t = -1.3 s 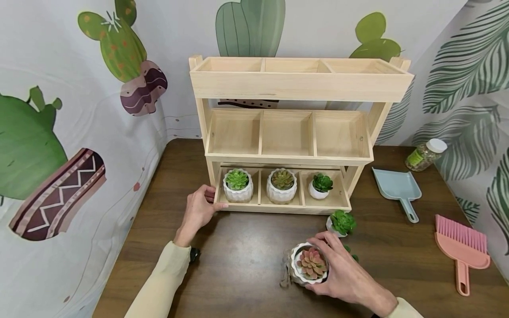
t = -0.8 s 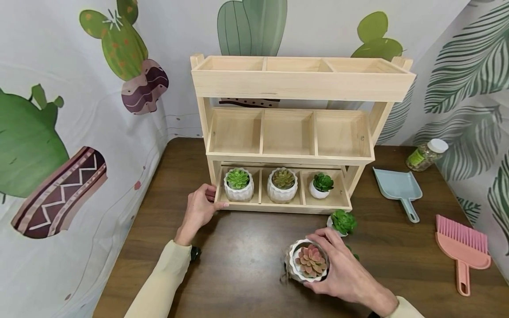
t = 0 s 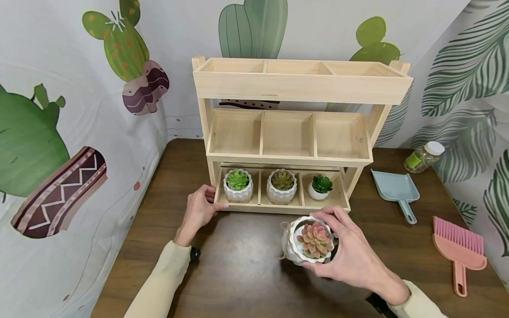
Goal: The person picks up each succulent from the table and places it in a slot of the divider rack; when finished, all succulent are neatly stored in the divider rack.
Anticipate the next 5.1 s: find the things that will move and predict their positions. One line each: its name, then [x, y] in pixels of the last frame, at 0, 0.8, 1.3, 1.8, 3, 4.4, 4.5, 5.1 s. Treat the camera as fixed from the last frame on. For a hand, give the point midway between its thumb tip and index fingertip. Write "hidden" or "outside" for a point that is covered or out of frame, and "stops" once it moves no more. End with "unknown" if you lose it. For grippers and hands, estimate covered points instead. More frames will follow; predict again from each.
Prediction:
pink succulent in large white scalloped pot: [310, 241] [289, 188] [272, 156] [256, 136] [237, 126] [234, 129] stops
right hand: [308, 241] [288, 188] [269, 155] [253, 134] [236, 123] [232, 126] [233, 126] [257, 137]

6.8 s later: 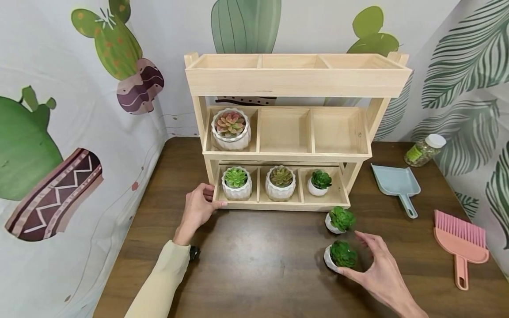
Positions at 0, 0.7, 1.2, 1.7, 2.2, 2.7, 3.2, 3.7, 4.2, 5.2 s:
dark green succulent in small white pot: [340, 256] [341, 256] [341, 257] [339, 257] [337, 249] [333, 231] [329, 204] [317, 170] [298, 142] [284, 129]
right hand: [346, 252] [337, 260] [337, 260] [336, 261] [334, 252] [331, 235] [325, 207] [314, 173] [297, 146] [284, 133]

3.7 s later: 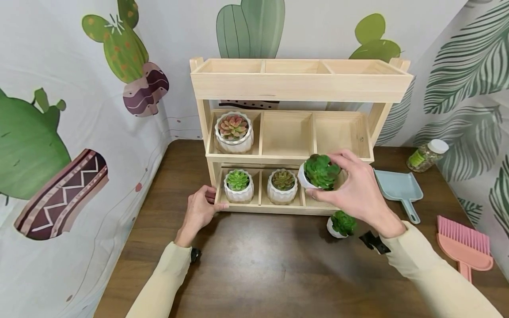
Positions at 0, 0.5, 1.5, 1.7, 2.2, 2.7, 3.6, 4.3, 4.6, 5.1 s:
dark green succulent in small white pot: [319, 173] [301, 145] [286, 132] [285, 132] [285, 132] [285, 133] [286, 142] stops
right hand: [316, 176] [299, 149] [287, 136] [286, 136] [286, 137] [284, 136] [305, 144] [347, 199] [356, 216] [356, 227]

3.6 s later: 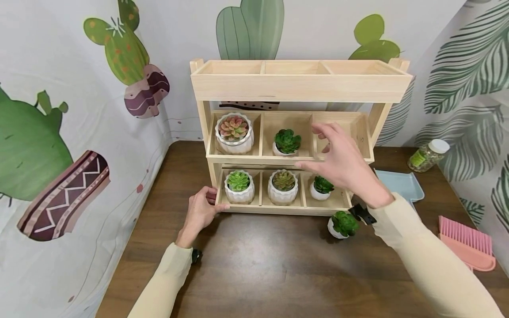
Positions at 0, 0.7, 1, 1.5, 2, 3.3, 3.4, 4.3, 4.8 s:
bright green succulent in small white pot: [343, 224] [343, 224] [343, 224] [343, 224] [343, 224] [344, 225] [344, 225] [350, 220] [358, 209]
right hand: [305, 144] [347, 199] [356, 216] [356, 227] [350, 226] [344, 228] [344, 228] [350, 223] [358, 211]

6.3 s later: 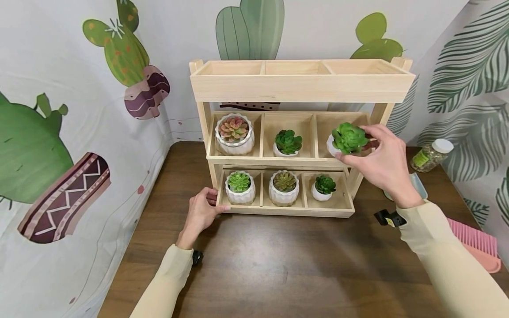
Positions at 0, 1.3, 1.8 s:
bright green succulent in small white pot: [347, 140] [338, 135] [339, 136]
right hand: [348, 142] [338, 139] [338, 138]

